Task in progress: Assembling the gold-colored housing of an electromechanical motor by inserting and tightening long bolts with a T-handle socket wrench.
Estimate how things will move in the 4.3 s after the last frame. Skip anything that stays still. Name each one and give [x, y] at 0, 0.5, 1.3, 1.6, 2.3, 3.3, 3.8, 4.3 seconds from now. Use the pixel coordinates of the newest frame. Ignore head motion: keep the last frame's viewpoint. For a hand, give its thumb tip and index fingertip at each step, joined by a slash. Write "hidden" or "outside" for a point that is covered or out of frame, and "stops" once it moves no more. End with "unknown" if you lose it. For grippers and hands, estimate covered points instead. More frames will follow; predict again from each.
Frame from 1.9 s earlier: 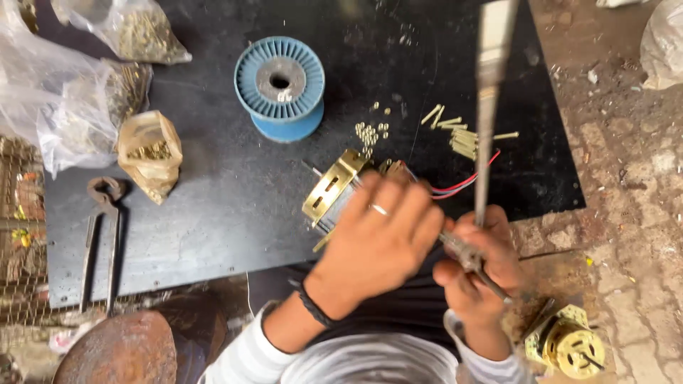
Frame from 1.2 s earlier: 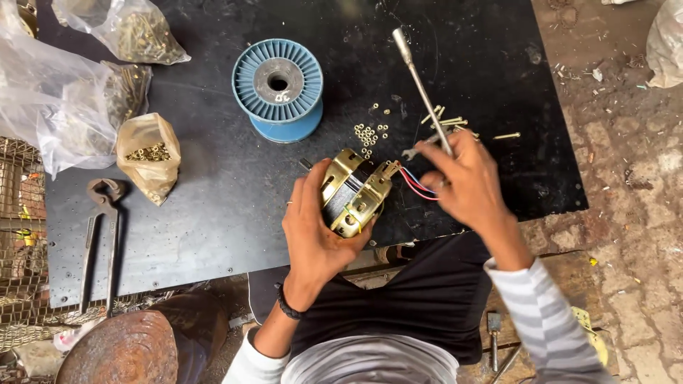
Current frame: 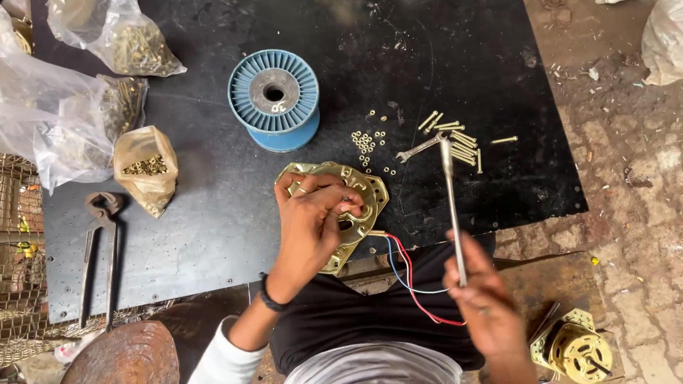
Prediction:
gold motor with wires: [336, 211] [337, 208] [345, 202] [348, 201] [342, 198] [349, 204] stops
T-handle socket wrench: [454, 219] [533, 241] [430, 249] [430, 243] [458, 149] stops
small open-ended spanner: [420, 147] [420, 147] [420, 147] [420, 147] [420, 147] [382, 208] [393, 206] [379, 213]
left hand: [343, 204]/[360, 205] [347, 220]/[331, 177] [365, 196]/[376, 152] [356, 194]/[374, 196] [365, 195]/[373, 187] [381, 237]/[367, 162] stops
right hand: [463, 293]/[451, 235] [512, 294]/[497, 255] [434, 276]/[422, 248] [431, 272]/[421, 247] [464, 173]/[468, 155] [380, 211]/[374, 198] [403, 206]/[404, 193] [390, 213]/[395, 200]

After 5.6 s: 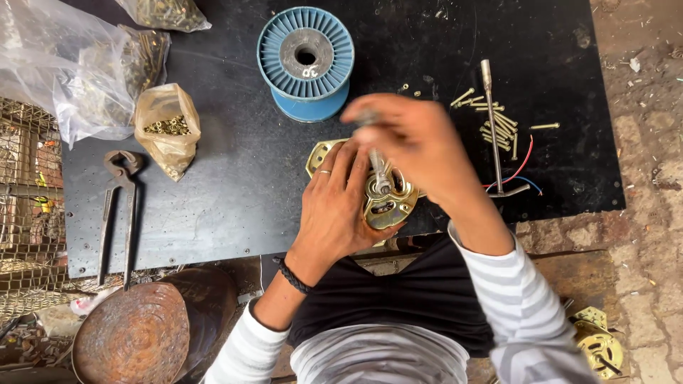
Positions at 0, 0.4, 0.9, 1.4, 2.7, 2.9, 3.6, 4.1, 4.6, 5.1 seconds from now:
gold motor with wires: [371, 187] [372, 185] [367, 186] [369, 167] [369, 167] [369, 167] [376, 173] [371, 170] [373, 172] [369, 183]
T-handle socket wrench: [493, 132] [493, 132] [493, 132] [490, 128] [494, 112] stops
small open-ended spanner: [378, 162] [390, 220] [453, 146] [448, 111] stops
long-handled iron pincers: [118, 213] [118, 213] [118, 213] [118, 213] [393, 286] [426, 290] [468, 229] [468, 209] [464, 198] [462, 225]
left hand: [398, 220]/[366, 141] [381, 206]/[362, 138] [406, 208]/[354, 148] [340, 180]/[316, 147] [375, 352]/[394, 346] [396, 335]/[416, 313] [391, 228]/[379, 133] [382, 84]/[378, 105] [395, 110]/[371, 133] [394, 121]/[362, 142]
right hand: [362, 129]/[351, 114] [375, 270]/[374, 260] [491, 132]/[481, 130] [482, 149]/[499, 129] [428, 340]/[386, 286] [431, 340]/[425, 318] [479, 252]/[461, 234] [480, 225]/[480, 234] [473, 224]/[469, 228] [482, 258]/[473, 245]

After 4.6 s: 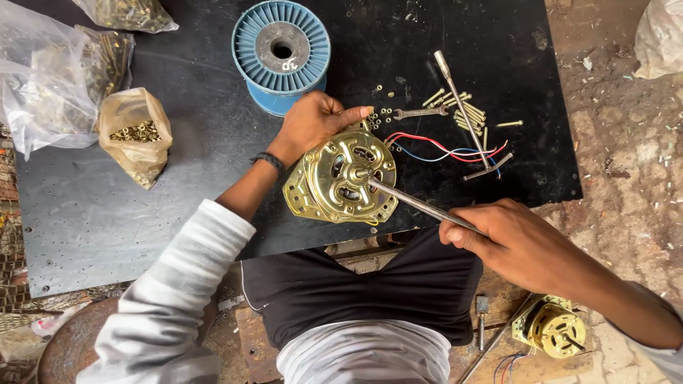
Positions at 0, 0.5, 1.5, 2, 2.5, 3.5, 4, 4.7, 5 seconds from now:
gold motor with wires: [348, 178] [345, 190] [344, 186] [343, 188] stops
long-handled iron pincers: [440, 213] [437, 233] [441, 222] [434, 228] [437, 235] [460, 230] [437, 231] stops
left hand: [368, 115]/[344, 139] [367, 127]/[335, 148] [308, 124]/[286, 168] [323, 130]/[310, 158] [316, 134]/[303, 165] [351, 240]/[312, 154] [308, 158]/[300, 127] [333, 134]/[321, 149] [340, 139]/[336, 133]
right hand: [449, 233]/[445, 234] [458, 261]/[449, 248] [452, 243]/[449, 241] [437, 247]/[450, 257] [448, 259]/[454, 263] [464, 250]/[456, 248] [446, 248]/[448, 251] [440, 246]/[449, 248] [436, 249]/[457, 260]

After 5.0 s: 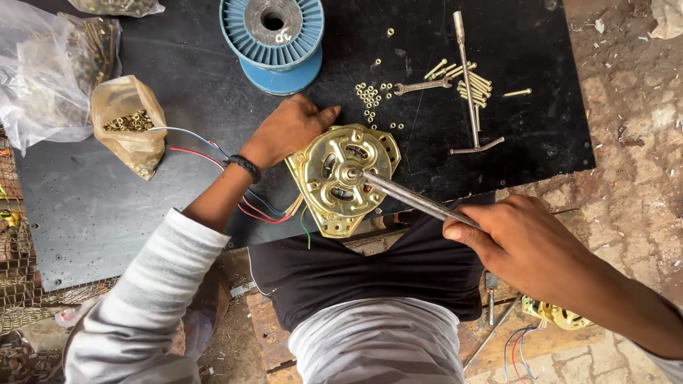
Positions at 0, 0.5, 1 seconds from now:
left hand: [338, 120]/[335, 114] [338, 114]/[309, 148] [324, 123]/[300, 157]
right hand: [440, 230]/[462, 241] [448, 242]/[456, 248] [448, 220]/[447, 225]

